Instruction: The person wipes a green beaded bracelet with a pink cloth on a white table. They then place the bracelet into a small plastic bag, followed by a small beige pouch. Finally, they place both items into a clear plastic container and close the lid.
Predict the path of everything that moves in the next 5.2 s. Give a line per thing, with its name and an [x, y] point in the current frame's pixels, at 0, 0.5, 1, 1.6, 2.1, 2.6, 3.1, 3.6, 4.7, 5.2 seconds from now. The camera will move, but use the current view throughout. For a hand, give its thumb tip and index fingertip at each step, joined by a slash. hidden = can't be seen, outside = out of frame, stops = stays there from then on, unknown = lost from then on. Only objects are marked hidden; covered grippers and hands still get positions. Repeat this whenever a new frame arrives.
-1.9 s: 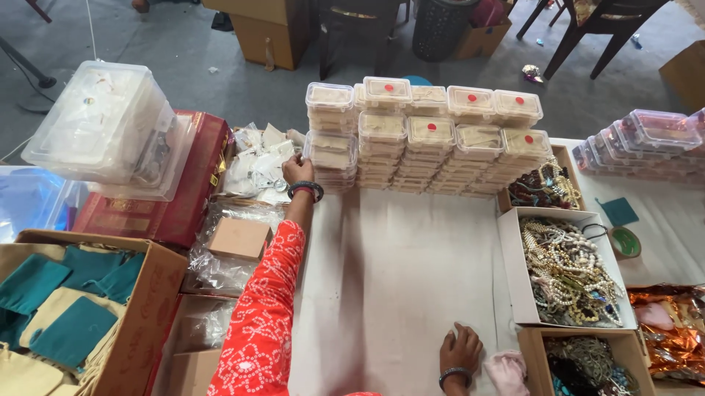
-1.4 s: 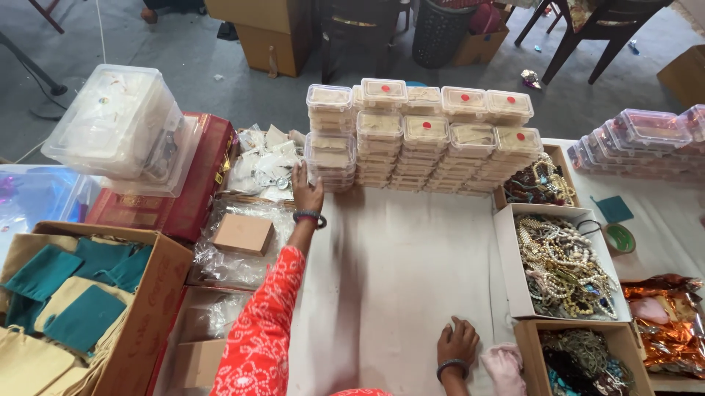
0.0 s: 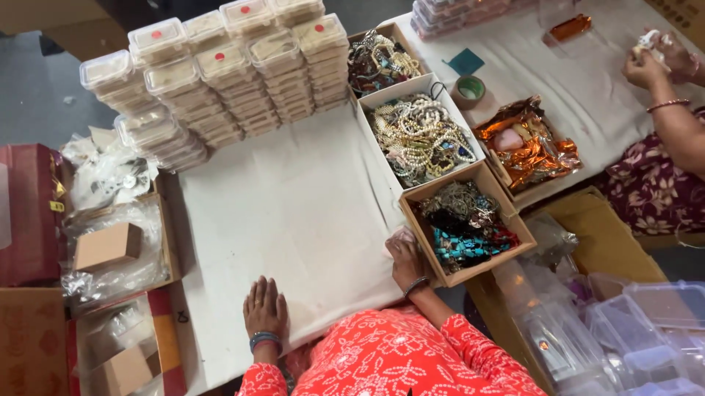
pink cloth: [402, 239] [382, 247] [387, 247] [387, 247] [387, 247] [387, 247] [387, 247] [387, 247] [365, 252] [357, 256]
green beaded bracelet: hidden hidden hidden hidden hidden hidden hidden [405, 98] [302, 234] [298, 237]
right hand: [397, 263]/[387, 243] [390, 241]/[387, 226] [393, 181]/[391, 171] [396, 156]/[381, 143] [407, 128]/[406, 120] [390, 132]/[391, 131] [393, 105]/[394, 102] [411, 96]/[414, 92] [372, 236]/[372, 227] [301, 229]/[307, 226]

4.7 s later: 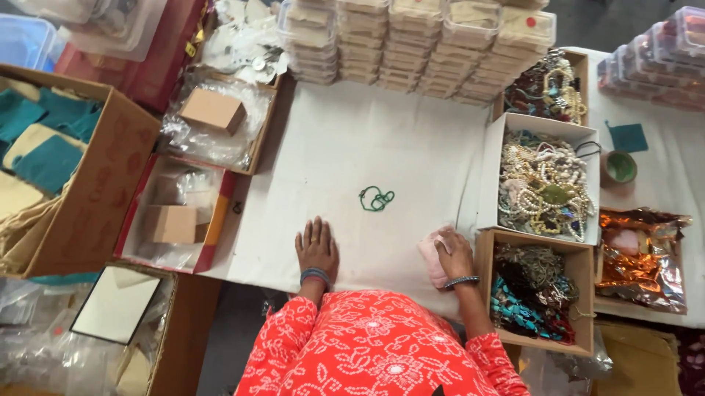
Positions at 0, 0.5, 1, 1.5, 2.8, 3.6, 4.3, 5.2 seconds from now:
pink cloth: [434, 255] [441, 261] [441, 261] [441, 261] [437, 231] [423, 194] [425, 167] [391, 218]
green beaded bracelet: [376, 199] [370, 199] [398, 198] [407, 210] [386, 208] [387, 204] [389, 203] [394, 203]
left hand: [332, 241]/[324, 220] [331, 243]/[323, 222] [333, 241]/[325, 222] [362, 222]/[351, 208] [375, 247]/[376, 222] [367, 251]/[368, 232] [363, 247]/[366, 229] [361, 248]/[365, 231]
right hand: [437, 240]/[441, 231] [376, 194]/[382, 193] [409, 185]/[409, 188] [418, 186]/[416, 191] [434, 244]/[439, 227] [431, 211]/[423, 193] [426, 186]/[423, 172] [406, 226]/[398, 210]

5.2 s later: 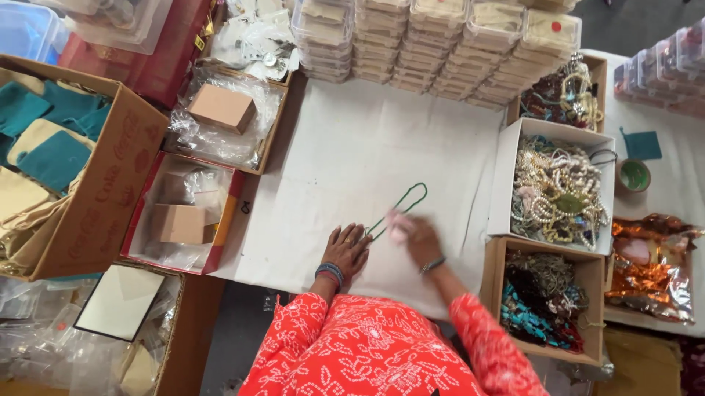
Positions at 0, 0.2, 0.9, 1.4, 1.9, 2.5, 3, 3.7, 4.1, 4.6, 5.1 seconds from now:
pink cloth: [398, 224] [436, 191] [403, 204] [433, 189] [432, 193] [438, 184] [427, 193] [452, 223] [453, 222] [451, 219] [376, 224]
green beaded bracelet: [401, 208] [397, 210] [392, 217] [395, 216] [394, 215] [398, 215] [391, 218] [407, 220] [396, 214] [403, 200] [398, 196]
left hand: [366, 254]/[370, 236] [366, 252]/[370, 233] [367, 253]/[367, 233] [365, 252]/[366, 233] [365, 252]/[366, 234] [364, 252]/[366, 235] [364, 249]/[367, 236] [404, 218]/[405, 214] [406, 174]/[406, 158] [387, 259]/[390, 232] [372, 262]/[374, 243]
right hand: [412, 232]/[404, 216] [441, 209]/[437, 193] [419, 216]/[414, 199] [439, 204]/[434, 187] [427, 208]/[430, 191] [438, 202]/[435, 185] [429, 212]/[427, 195] [438, 239]/[449, 225] [438, 238]/[449, 224] [439, 234]/[446, 222] [386, 240]/[375, 225]

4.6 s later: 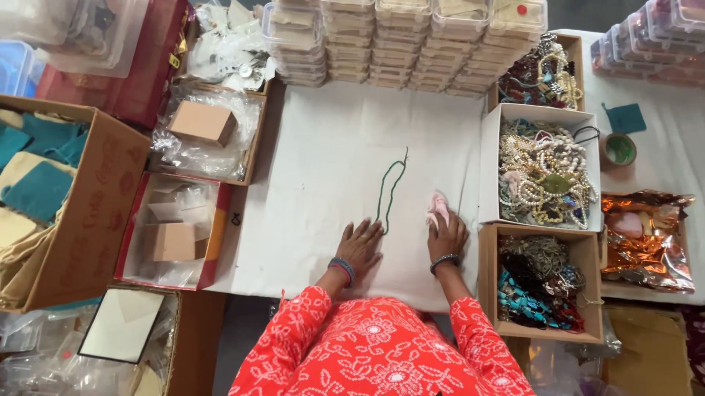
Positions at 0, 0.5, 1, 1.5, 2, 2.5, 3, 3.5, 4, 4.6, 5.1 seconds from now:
pink cloth: [438, 207] [365, 220] [359, 221] [384, 194] [406, 176] [406, 166] [411, 184] [395, 182] [437, 197] stops
green beaded bracelet: [390, 194] [386, 190] [387, 190] [383, 204] [382, 211] [383, 209] [383, 211] [378, 215] [384, 207] [396, 191] [405, 185]
left hand: [381, 254]/[381, 227] [366, 258]/[366, 239] [367, 257]/[366, 237] [366, 255]/[366, 236] [366, 255]/[366, 236] [365, 255]/[366, 237] [366, 256]/[367, 238] [364, 255]/[366, 237] [355, 231]/[353, 232] [402, 193]/[403, 191] [411, 172]/[417, 162]
right hand: [430, 223]/[436, 211] [377, 235]/[365, 221] [372, 236]/[356, 224] [392, 213]/[389, 199] [410, 195]/[401, 180] [414, 187]/[404, 174] [420, 200]/[416, 188] [407, 197]/[403, 182] [428, 216]/[434, 202] stops

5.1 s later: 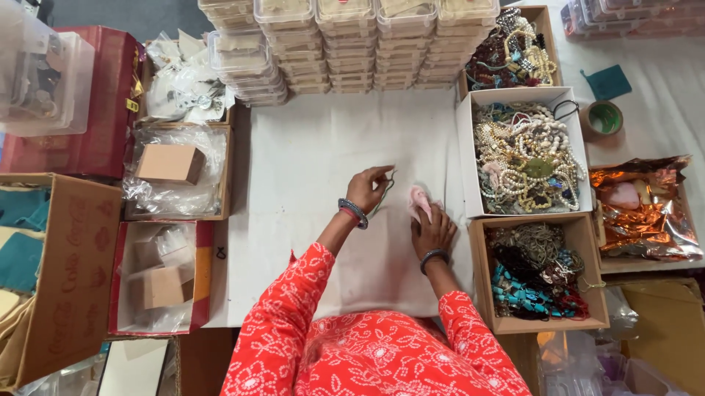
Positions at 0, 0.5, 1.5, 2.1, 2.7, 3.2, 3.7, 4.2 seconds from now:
pink cloth: [420, 201] [417, 201] [388, 217] [370, 203] [368, 212] [381, 192] [387, 188] [386, 211]
green beaded bracelet: [381, 196] [369, 209] [361, 216] [358, 231] [359, 224] stops
left hand: [385, 182]/[391, 171] [347, 243]/[352, 239] [343, 269]/[340, 250] [342, 268]/[337, 249] stops
right hand: [413, 220]/[420, 208] [411, 222]/[417, 208] [392, 228]/[389, 213] [381, 212]/[367, 202] [377, 220]/[367, 210] [389, 203]/[379, 191] [391, 191]/[393, 184] [397, 219]/[379, 206]

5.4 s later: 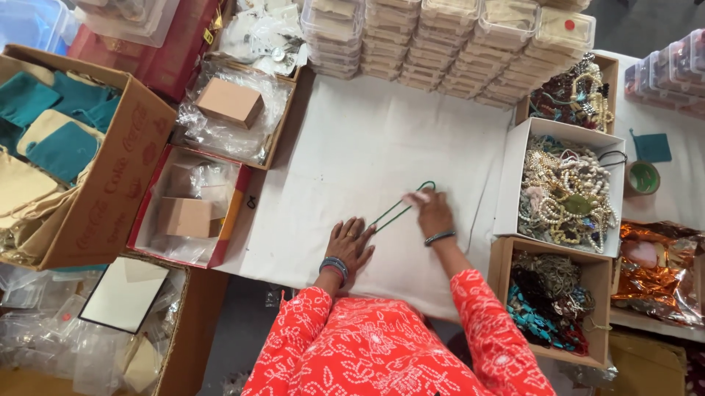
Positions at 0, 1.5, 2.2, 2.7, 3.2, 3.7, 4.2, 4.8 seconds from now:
pink cloth: [415, 198] [461, 219] [464, 216] [397, 224] [430, 184] [437, 173] [432, 183] [434, 199]
green beaded bracelet: [398, 209] [410, 209] [414, 198] [407, 202] [404, 211] [405, 210] stops
left hand: [372, 247]/[374, 224] [378, 230]/[380, 225] [407, 217]/[406, 198] [382, 262]/[387, 238] stops
right hand: [420, 205]/[405, 197] [459, 233]/[460, 216] [458, 226]/[462, 213] [405, 230]/[399, 223] [436, 190]/[431, 181] [441, 182]/[433, 173] [430, 184]/[430, 178] [435, 204]/[426, 201]

